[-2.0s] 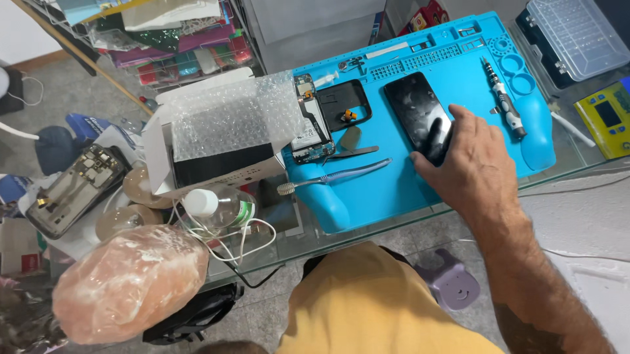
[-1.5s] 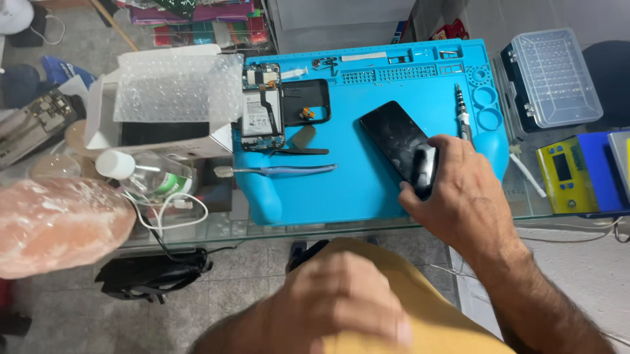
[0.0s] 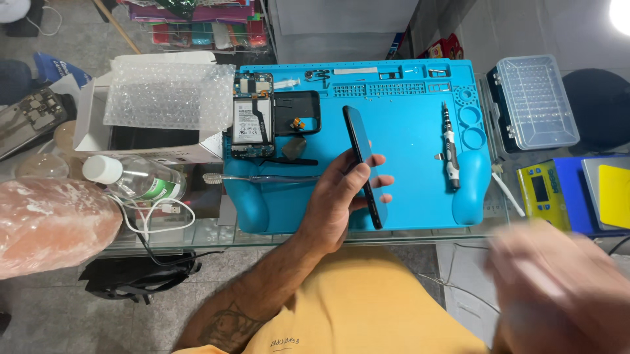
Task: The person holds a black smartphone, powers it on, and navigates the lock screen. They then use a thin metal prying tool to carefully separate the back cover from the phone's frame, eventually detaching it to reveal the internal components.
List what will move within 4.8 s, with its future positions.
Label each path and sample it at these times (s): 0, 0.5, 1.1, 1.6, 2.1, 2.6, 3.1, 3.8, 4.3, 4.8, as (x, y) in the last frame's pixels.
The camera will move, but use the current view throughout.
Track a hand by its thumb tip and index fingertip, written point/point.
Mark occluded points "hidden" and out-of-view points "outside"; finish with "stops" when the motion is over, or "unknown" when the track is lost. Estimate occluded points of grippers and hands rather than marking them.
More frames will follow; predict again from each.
black smartphone: (364, 165) (359, 175) (360, 178) (377, 194) (382, 201) (380, 196) (376, 193) (366, 195) (365, 197) (372, 195)
left hand: (366, 173)/(374, 155) (361, 190)/(368, 165) (362, 187)/(374, 172) (379, 206)/(386, 187) (381, 217)/(379, 205) (377, 213)/(381, 194) (364, 209)/(380, 200) (375, 208)/(383, 201) (65, 285)/(123, 307) (386, 250)/(377, 215)

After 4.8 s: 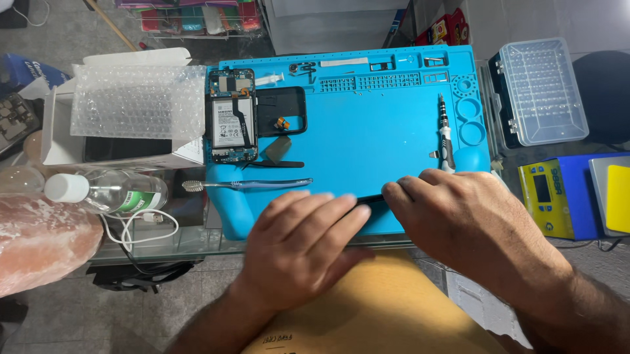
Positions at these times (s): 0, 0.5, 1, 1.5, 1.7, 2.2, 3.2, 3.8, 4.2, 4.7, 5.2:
black smartphone: (358, 201) (367, 202) (369, 205) (369, 210) (371, 203) (369, 198) (356, 165) (356, 156) stops
left hand: (368, 267)/(359, 229) (365, 223)/(379, 206) (375, 224)/(380, 206) (363, 230)/(380, 214) (374, 218)/(378, 208) (371, 219)/(376, 201) (383, 209)/(327, 145) (387, 198)/(332, 133) (386, 195)/(329, 133) stops
right hand: (417, 200)/(417, 217) (427, 213)/(427, 221) (434, 204)/(437, 223) (452, 189)/(451, 201) (444, 202)/(442, 194) (420, 210)/(411, 188) (386, 179)/(374, 174) (386, 180)/(384, 164) (390, 182)/(383, 161) stops

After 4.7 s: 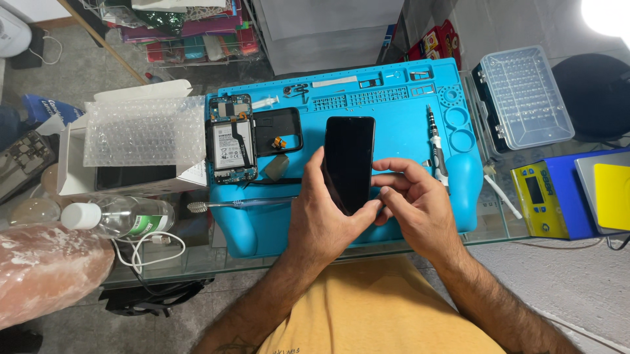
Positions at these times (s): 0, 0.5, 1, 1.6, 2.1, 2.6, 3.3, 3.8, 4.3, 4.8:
left hand: (379, 205)/(322, 149) (378, 203)/(321, 149) (379, 205)/(323, 148) (379, 205)/(321, 149) (379, 205)/(321, 149) (376, 212)/(324, 151) (354, 190)/(330, 152) (341, 191)/(321, 152) (341, 194)/(322, 152) (346, 197)/(323, 153)
right hand: (385, 196)/(377, 172) (387, 194)/(377, 170) (387, 195)/(378, 166) (386, 195)/(376, 164) (386, 195)/(376, 166) (392, 202)/(357, 203) (381, 196)/(382, 160) (380, 192)/(378, 170) stops

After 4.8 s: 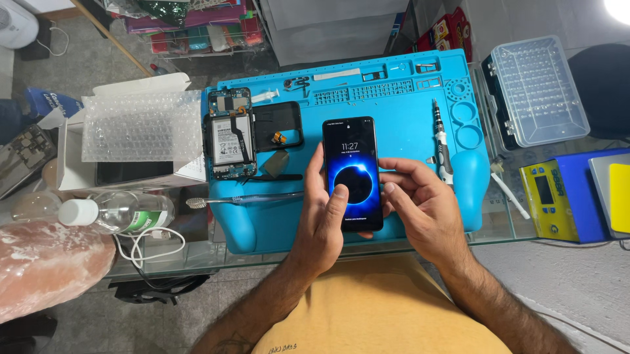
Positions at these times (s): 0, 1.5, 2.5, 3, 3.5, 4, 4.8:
left hand: (346, 197)/(324, 150) (342, 194)/(320, 149) (335, 193)/(323, 150) (325, 192)/(321, 150) stops
right hand: (389, 191)/(382, 166) (395, 198)/(381, 167) (385, 176)/(373, 149) (382, 199)/(372, 174) (401, 197)/(388, 192) (355, 231)/(344, 203) (375, 214)/(356, 211)

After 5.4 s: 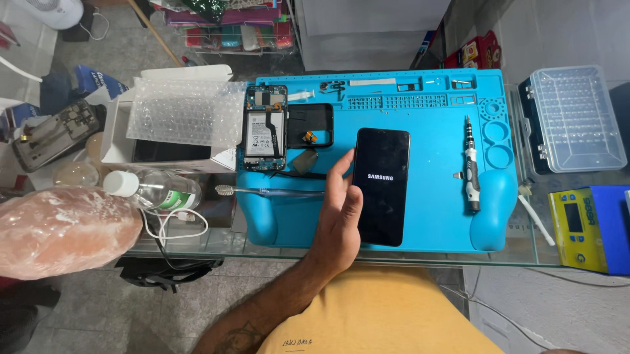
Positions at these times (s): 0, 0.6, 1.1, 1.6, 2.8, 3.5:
left hand: (352, 194)/(350, 155) (350, 190)/(350, 153) (358, 191)/(354, 152) (357, 196)/(350, 152) (378, 203)/(364, 155) (393, 208)/(365, 157)
right hand: (521, 237)/(508, 235) (561, 270)/(557, 275) (616, 293)/(629, 305) (441, 204)/(442, 181) (417, 207)/(412, 202) (422, 203)/(412, 190)

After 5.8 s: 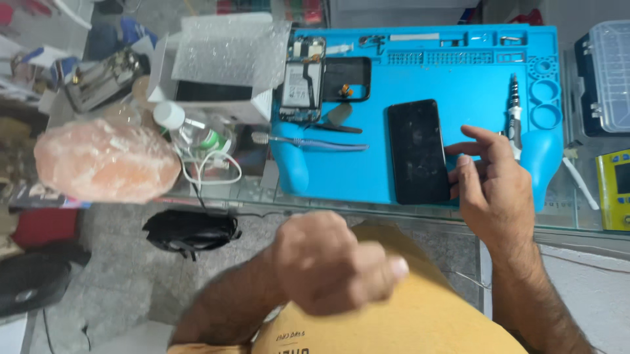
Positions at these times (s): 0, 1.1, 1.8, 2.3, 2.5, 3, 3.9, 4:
black smartphone: (417, 152) (404, 157) (423, 141) (423, 145) (400, 161) (417, 148) (402, 163) (401, 165)
left hand: (401, 290)/(390, 282) (418, 209)/(382, 155) (419, 199)/(401, 146) (408, 211)/(413, 147) (406, 186)/(409, 153) (446, 212)/(402, 133) (385, 170)/(396, 155) (385, 173)/(399, 160)
right hand: (464, 165)/(464, 136) (415, 173)/(413, 172) (427, 163)/(422, 156) (424, 162)/(424, 136) (410, 173)/(422, 154) (422, 159)/(439, 147) (441, 164)/(443, 151) (436, 171)/(440, 157)

